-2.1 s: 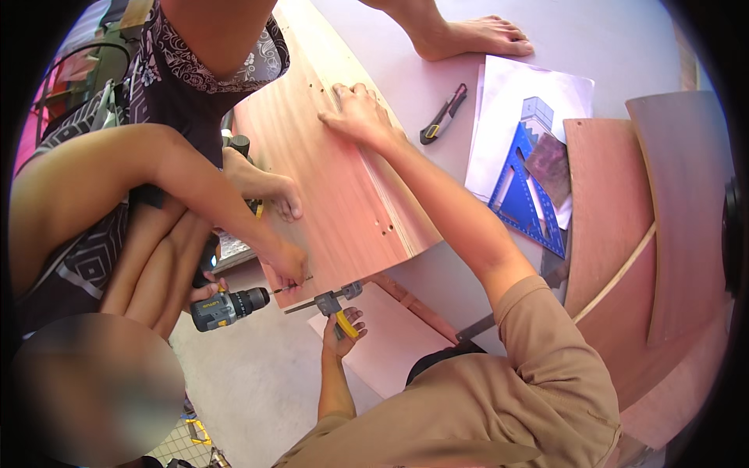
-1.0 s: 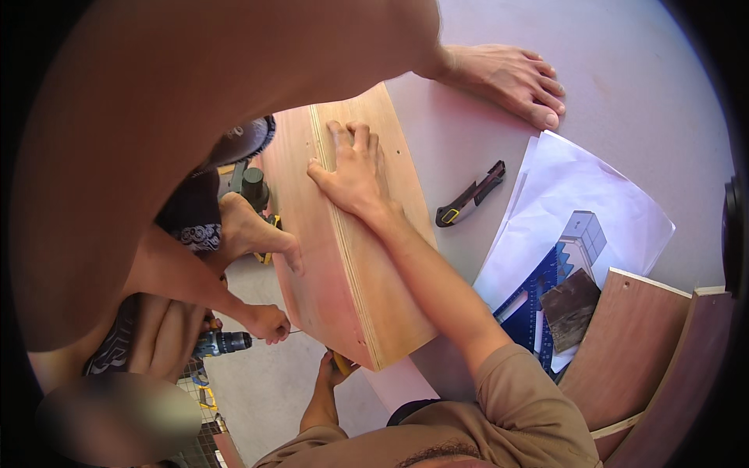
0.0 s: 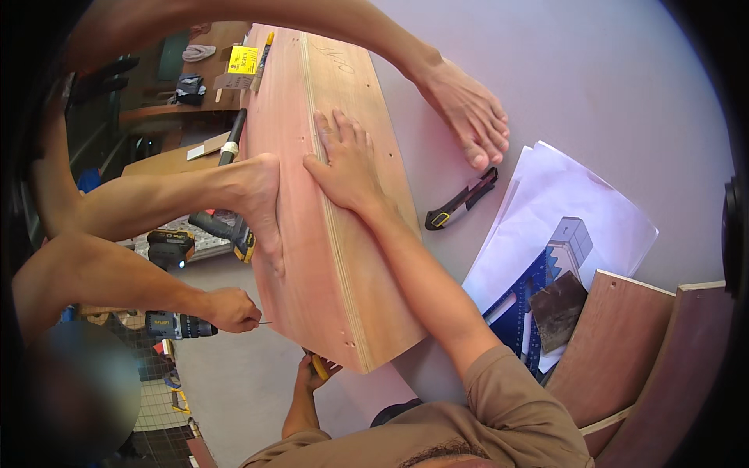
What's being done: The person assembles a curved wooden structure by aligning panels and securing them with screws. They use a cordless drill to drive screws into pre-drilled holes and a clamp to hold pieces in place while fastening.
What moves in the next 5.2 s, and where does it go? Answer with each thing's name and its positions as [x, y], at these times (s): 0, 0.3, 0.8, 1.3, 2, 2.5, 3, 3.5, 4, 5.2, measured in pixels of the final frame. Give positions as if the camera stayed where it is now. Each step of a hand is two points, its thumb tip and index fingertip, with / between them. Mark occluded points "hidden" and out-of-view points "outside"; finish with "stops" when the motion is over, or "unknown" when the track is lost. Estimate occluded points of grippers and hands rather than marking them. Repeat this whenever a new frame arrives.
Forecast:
grey and yellow bar clamp: [317, 363] [317, 353] [320, 336] [322, 330] [329, 324] [331, 326] [334, 329] [331, 329] [315, 363] [341, 318]
left hand: [307, 356]/[326, 344] [312, 354]/[333, 344] [323, 342]/[344, 338] [326, 332]/[345, 338] [337, 338]/[356, 345] [336, 340]/[351, 343] [338, 341]/[351, 345] [334, 341]/[350, 347] [312, 360]/[301, 317] [343, 358]/[354, 343]
right hand: [306, 161]/[322, 113] [312, 146]/[328, 97] [340, 127]/[354, 98] [377, 185]/[392, 148] [385, 271]/[416, 248] [386, 274]/[433, 256] [380, 280]/[428, 266] [379, 280]/[427, 266] [381, 277]/[427, 262] [381, 276]/[426, 258]

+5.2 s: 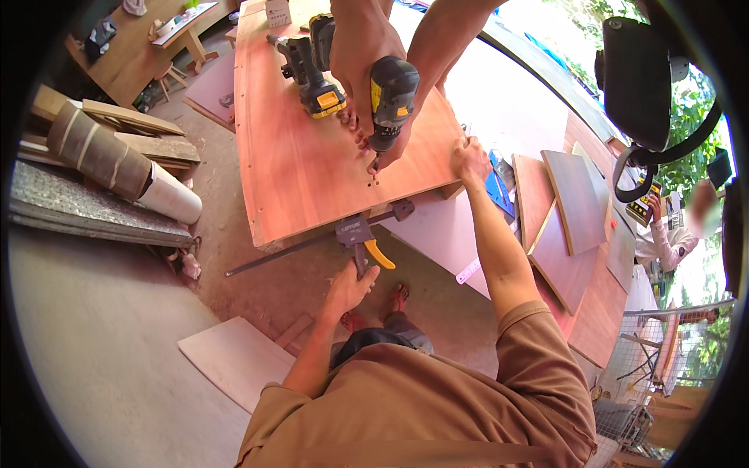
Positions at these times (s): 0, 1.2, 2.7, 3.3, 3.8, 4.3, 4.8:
left hand: [377, 268]/[365, 265] [373, 267]/[362, 261] [358, 124]/[399, 88] [346, 14]/outside [309, 171]/[315, 147] [313, 197]/[313, 164] [316, 189]/[313, 162]
right hand: [464, 139]/[468, 141] [462, 137]/[468, 142] [373, 189]/[380, 188] [403, 183]/[405, 181] [378, 231]/[388, 231] [368, 238]/[381, 234] [423, 373]/[424, 376]

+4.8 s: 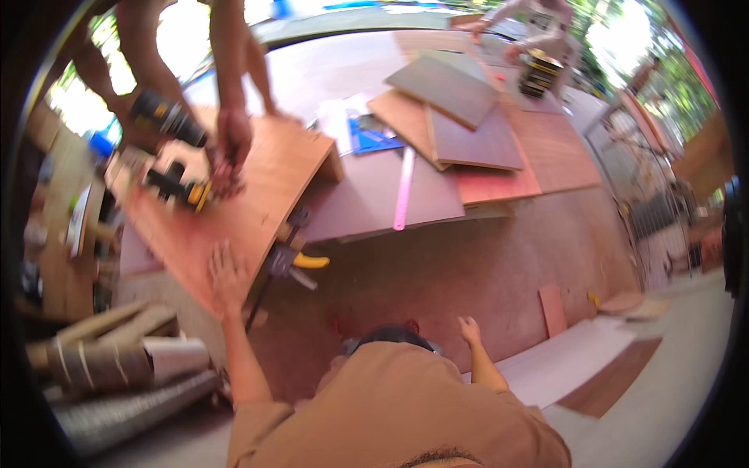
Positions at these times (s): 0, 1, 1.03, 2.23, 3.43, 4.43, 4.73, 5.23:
right hand: [457, 320]/[461, 321] [472, 336]/[471, 337] [472, 337]/[471, 338] [465, 339]/[464, 341] [464, 337]/[463, 339] [462, 338]/[461, 340] [462, 338]/[461, 338] [460, 333]/[459, 334]

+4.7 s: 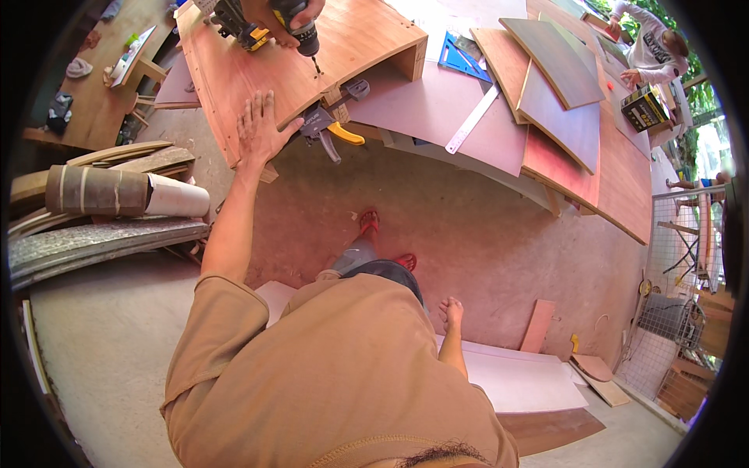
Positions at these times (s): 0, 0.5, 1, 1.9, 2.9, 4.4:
right hand: [450, 296]/[449, 297] [451, 292]/[450, 292] [428, 221]/[425, 221] [339, 113]/[341, 82] [335, 118]/[334, 98] [374, 154]/[377, 151]

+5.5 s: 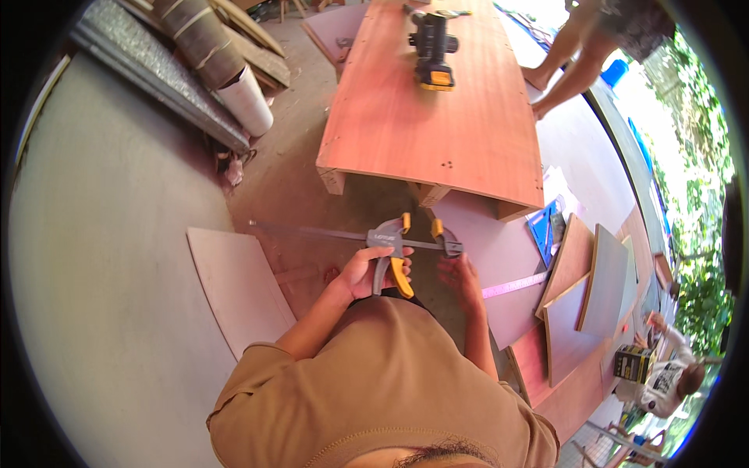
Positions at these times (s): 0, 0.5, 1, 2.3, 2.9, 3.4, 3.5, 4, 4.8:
grey and yellow bar clamp: [387, 239] [433, 222] [535, 297] [521, 291] stops
large plywood structure: [431, 99] [431, 99] [431, 99] [428, 81] [435, 84] [452, 96] [455, 100] [453, 98] [407, 21]
left hand: [388, 248]/[411, 251] [417, 227]/[433, 244] [313, 202]/[322, 209] [352, 151]/[373, 166] [351, 155]/[375, 166] [369, 168]/[373, 188] [355, 170]/[356, 186] [292, 117]/[297, 128] [374, 9]/[379, 14]
right hand: [462, 254]/[448, 253] [497, 262]/[487, 256] [518, 356]/[518, 345] [490, 211]/[493, 223] [501, 198]/[494, 197] [527, 200]/[521, 202] [527, 199]/[522, 203] [531, 219]/[539, 237] [488, 184]/[499, 192]

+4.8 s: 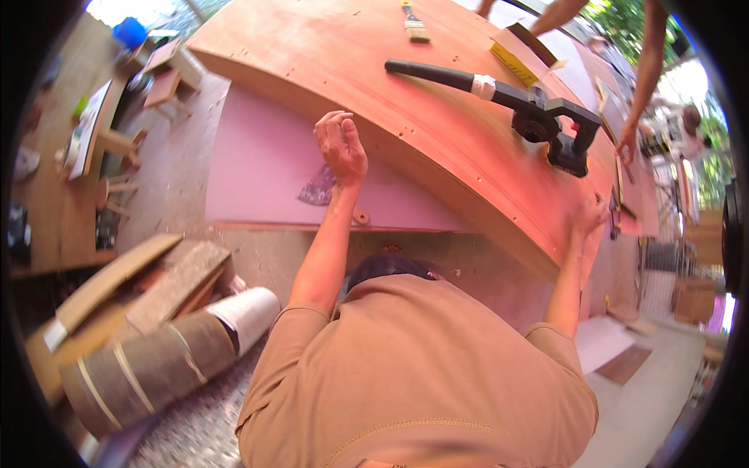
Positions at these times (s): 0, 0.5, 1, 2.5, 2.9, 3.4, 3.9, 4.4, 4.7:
large plywood structure: [433, 105] [393, 60] [362, 74] [396, 59] [408, 65] [394, 73] [380, 68] [360, 67] [362, 59]
left hand: [347, 121]/[350, 118] [373, 107]/[376, 99] [367, 117]/[379, 117] [395, 113]/[393, 88] [390, 111]/[387, 83] [344, 91]/[340, 60] [340, 90]/[337, 58] [324, 84]/[314, 54] [325, 82]/[314, 53]
right hand: [590, 194]/[596, 192] [487, 73]/[489, 73] [465, 8]/[479, 11] [466, 203]/[469, 200] [486, 216]/[494, 212] [453, 144]/[481, 122] [451, 140]/[482, 121] [411, 119]/[436, 97] [412, 119]/[436, 98]

